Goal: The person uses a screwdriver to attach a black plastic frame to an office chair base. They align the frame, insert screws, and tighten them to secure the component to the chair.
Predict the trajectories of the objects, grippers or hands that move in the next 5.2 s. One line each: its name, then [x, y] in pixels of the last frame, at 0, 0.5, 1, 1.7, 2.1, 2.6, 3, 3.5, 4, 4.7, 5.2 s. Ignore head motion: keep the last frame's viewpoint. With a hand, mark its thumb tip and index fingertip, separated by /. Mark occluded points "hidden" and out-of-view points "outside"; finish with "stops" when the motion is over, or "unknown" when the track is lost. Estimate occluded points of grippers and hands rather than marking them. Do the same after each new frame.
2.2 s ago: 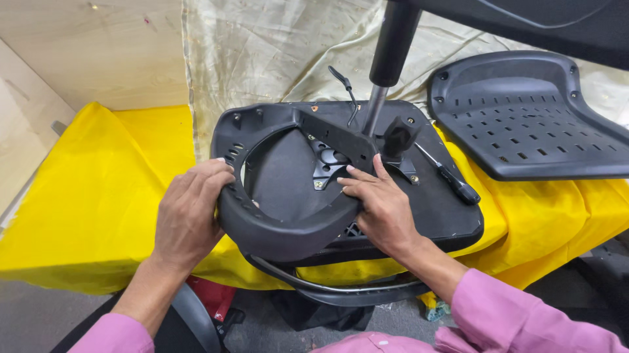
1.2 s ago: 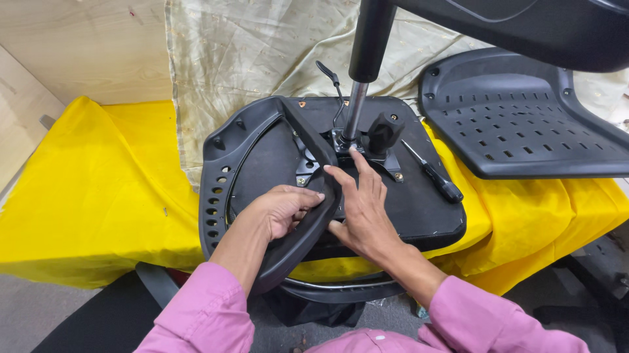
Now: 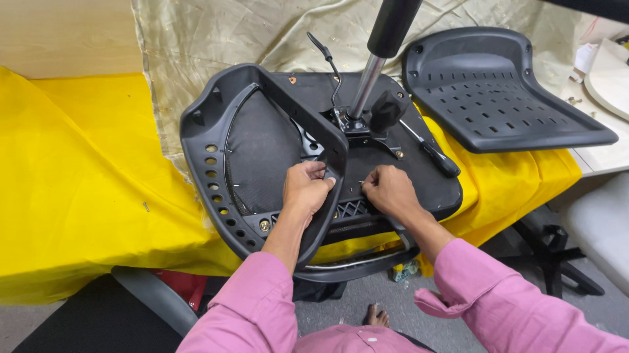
small dark screw: [362, 182] [326, 173] stops
right hand: [368, 184]/[371, 185] [333, 177]/[333, 168] [332, 174]/[334, 169] [332, 176]/[334, 170] [338, 184]/[331, 174] [339, 179]/[336, 167] [342, 184]/[337, 176] [342, 180]/[335, 171] [346, 178]/[339, 170] [362, 174]/[358, 166] [363, 178]/[359, 169]

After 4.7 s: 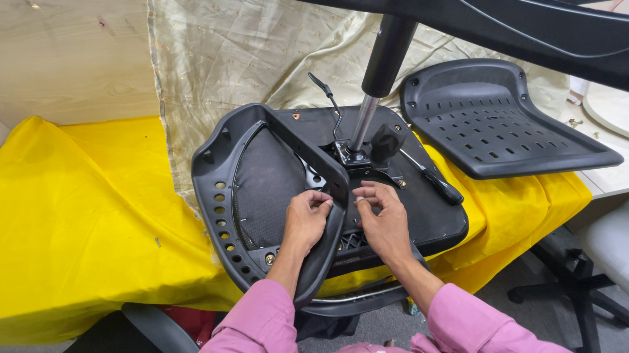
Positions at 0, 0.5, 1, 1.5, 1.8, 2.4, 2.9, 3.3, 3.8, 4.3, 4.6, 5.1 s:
black-handled screwdriver: [433, 178] [433, 178] [431, 174] [425, 178] [423, 173] [378, 139] [346, 148] [350, 150] [342, 153] [334, 152] [337, 158] [347, 154]
right hand: [359, 200]/[355, 192] [361, 204]/[356, 196] [420, 191]/[436, 179] [420, 198]/[439, 187] [418, 179]/[433, 171] [378, 119]/[409, 87] [341, 133]/[358, 102] [346, 133]/[362, 102] [345, 135]/[353, 108] [335, 129]/[341, 120] [325, 133]/[323, 116] [340, 133]/[325, 101]

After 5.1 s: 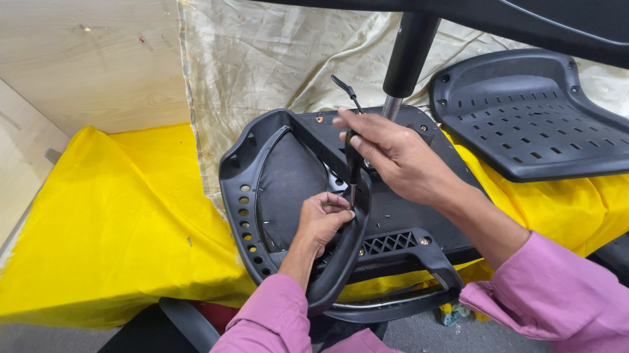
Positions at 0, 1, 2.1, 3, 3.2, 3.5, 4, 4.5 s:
black-handled screwdriver: [354, 165] [361, 166] [356, 168] [352, 168] [355, 167] [357, 170] [343, 171] [343, 171]
left hand: [353, 214]/[348, 206] [353, 214]/[352, 204] [353, 213]/[344, 202] [352, 213]/[336, 206] [352, 212]/[345, 206] [353, 213]/[353, 204] [354, 218]/[348, 203] [355, 219]/[353, 205]
right hand: [351, 142]/[337, 111] [352, 141]/[352, 115] [340, 156]/[343, 127] [341, 149]/[326, 123] [341, 152]/[333, 122] [341, 145]/[334, 117] [321, 162]/[330, 124] [334, 157]/[324, 132]

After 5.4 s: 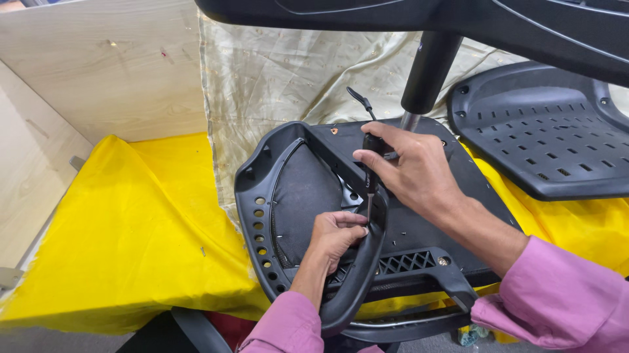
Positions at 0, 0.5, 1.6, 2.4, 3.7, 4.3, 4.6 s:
black-handled screwdriver: [371, 176] [365, 185] [438, 272] [411, 224] [357, 259] [360, 256] [366, 264]
small dark screw: [404, 233] [404, 233] [404, 233] hidden [346, 268] stops
left hand: [365, 231]/[367, 219] [365, 233]/[367, 221] [368, 223]/[367, 224] [368, 221]/[370, 227] [342, 266]/[344, 263] [344, 259]/[347, 254] [341, 260]/[347, 254]
right hand: [359, 156]/[365, 128] [359, 176]/[350, 142] [407, 219]/[417, 228] [401, 234]/[412, 230] [349, 269]/[355, 262] [352, 267]/[355, 259] [358, 275]/[355, 264]

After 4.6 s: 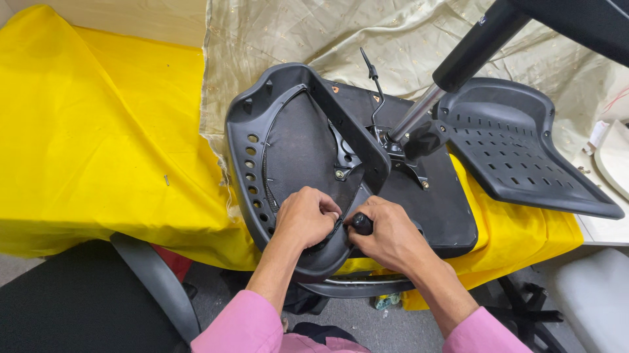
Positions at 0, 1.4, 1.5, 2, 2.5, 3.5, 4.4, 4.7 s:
black plastic armrest frame: [305, 170] [302, 173] [302, 172] [301, 173] [305, 175] [298, 170] stops
black-handled screwdriver: [362, 224] [391, 181] [390, 181] [384, 177] [384, 176] [389, 168] [365, 172] [377, 171]
left hand: [333, 216]/[338, 212] [338, 226]/[338, 220] [337, 225]/[339, 220] [338, 225]/[341, 219] [346, 234]/[328, 222] [341, 230]/[344, 225] [333, 224]/[337, 221] [334, 223]/[338, 221]
right hand: [353, 233]/[349, 222] [396, 146]/[408, 127] [395, 147]/[405, 128] [386, 148]/[402, 105] [400, 139]/[399, 112] [408, 134]/[402, 105] [357, 141]/[358, 110] [382, 145]/[383, 111]

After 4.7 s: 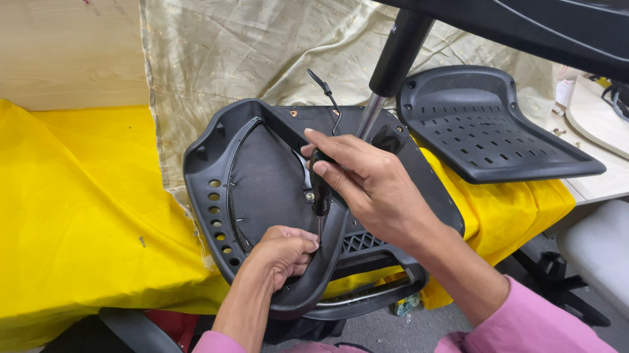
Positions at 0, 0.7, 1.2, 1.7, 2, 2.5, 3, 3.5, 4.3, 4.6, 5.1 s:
black-handled screwdriver: [320, 196] [328, 195] [322, 200] [322, 205] [327, 203] [327, 197] [335, 197] [326, 204] [327, 198] [331, 196] [342, 198]
right hand: [318, 171]/[312, 137] [321, 165]/[316, 133] [324, 183]/[315, 133] [311, 193]/[315, 150] [328, 185]/[330, 150] [333, 189]/[323, 144] [346, 172]/[340, 125] [334, 191]/[326, 142] [328, 187]/[321, 138] [321, 179]/[316, 139] [345, 184]/[338, 136]

